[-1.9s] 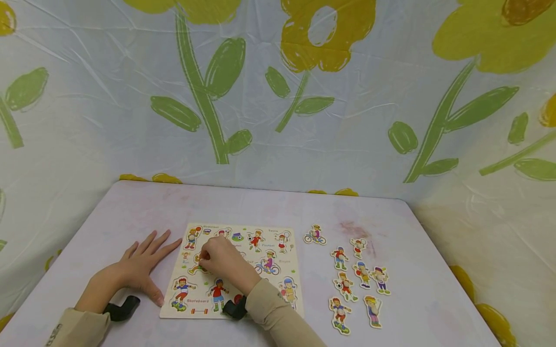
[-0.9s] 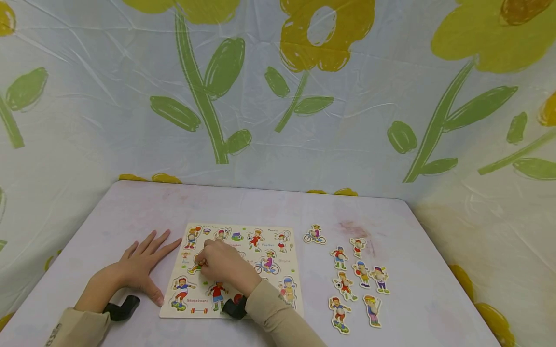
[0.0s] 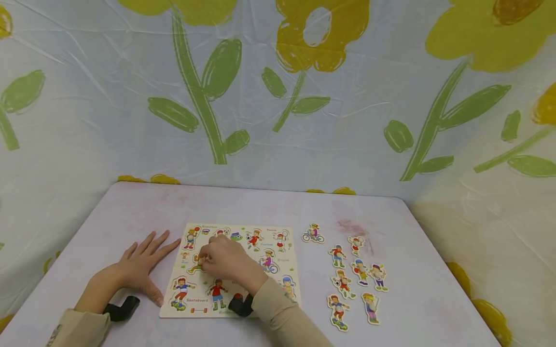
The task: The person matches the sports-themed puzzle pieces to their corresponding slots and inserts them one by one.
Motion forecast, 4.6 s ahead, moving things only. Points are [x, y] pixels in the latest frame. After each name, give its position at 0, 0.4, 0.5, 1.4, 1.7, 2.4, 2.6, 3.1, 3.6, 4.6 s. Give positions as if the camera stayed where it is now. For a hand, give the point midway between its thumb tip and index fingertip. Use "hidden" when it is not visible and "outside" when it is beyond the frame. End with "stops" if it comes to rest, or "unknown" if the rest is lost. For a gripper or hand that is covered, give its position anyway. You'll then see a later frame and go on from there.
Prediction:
right hand: [212, 262] [224, 257] [229, 256] [266, 247] [278, 245] [310, 239] [320, 237] [340, 240] [344, 254] [344, 257]

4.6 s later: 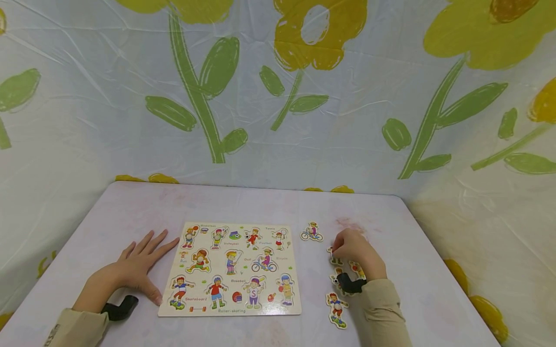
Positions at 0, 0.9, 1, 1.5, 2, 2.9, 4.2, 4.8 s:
roller-skating child puzzle piece: [336, 254] [327, 254] [324, 253] [314, 253] [301, 250] [269, 248] [224, 277] [216, 291]
right hand: [342, 255] [335, 254] [334, 254] [324, 254] [310, 251] [278, 249] [237, 276] [228, 287]

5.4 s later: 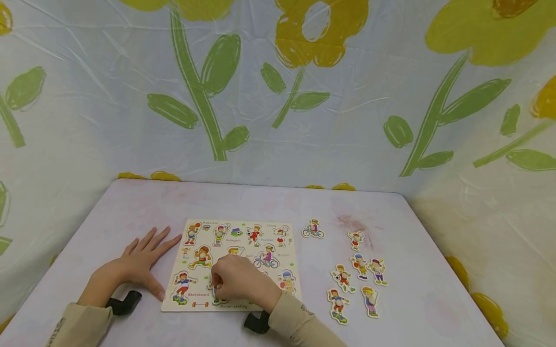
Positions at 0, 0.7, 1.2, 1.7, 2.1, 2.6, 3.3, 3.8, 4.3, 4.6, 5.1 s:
right hand: [229, 289] [228, 291] [228, 292] [227, 291] [229, 286] [248, 279] [276, 270] [298, 267] [321, 273] [335, 282] [346, 301]

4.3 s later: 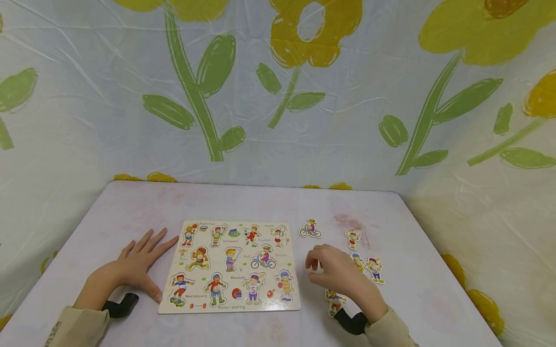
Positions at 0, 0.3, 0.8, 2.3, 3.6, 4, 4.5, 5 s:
skateboarding child puzzle piece: [335, 305] [335, 305] [335, 305] [331, 299] [295, 273] [273, 267] [247, 263] [214, 262]
right hand: [319, 273] [332, 281] [343, 300] [342, 297] [303, 272] [283, 267] [257, 263] [225, 260]

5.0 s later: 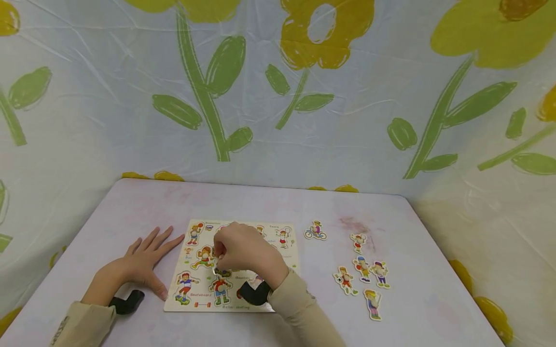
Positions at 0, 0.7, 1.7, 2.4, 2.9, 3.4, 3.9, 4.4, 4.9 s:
skateboarding child puzzle piece: [221, 262] [185, 276] [181, 288] stops
right hand: [231, 260] [195, 276] [190, 287] [192, 288] [192, 288] [191, 286] [199, 272] [223, 248] [258, 227]

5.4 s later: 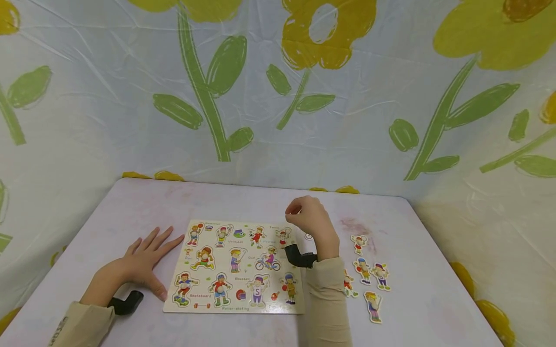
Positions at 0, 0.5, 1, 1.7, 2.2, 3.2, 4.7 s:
cycling child puzzle piece: [315, 232] [315, 232] [315, 232] [316, 232] [314, 232] [295, 230] [267, 260]
right hand: [297, 216] [323, 220] [326, 226] [324, 233] [323, 231] [304, 230] [274, 258]

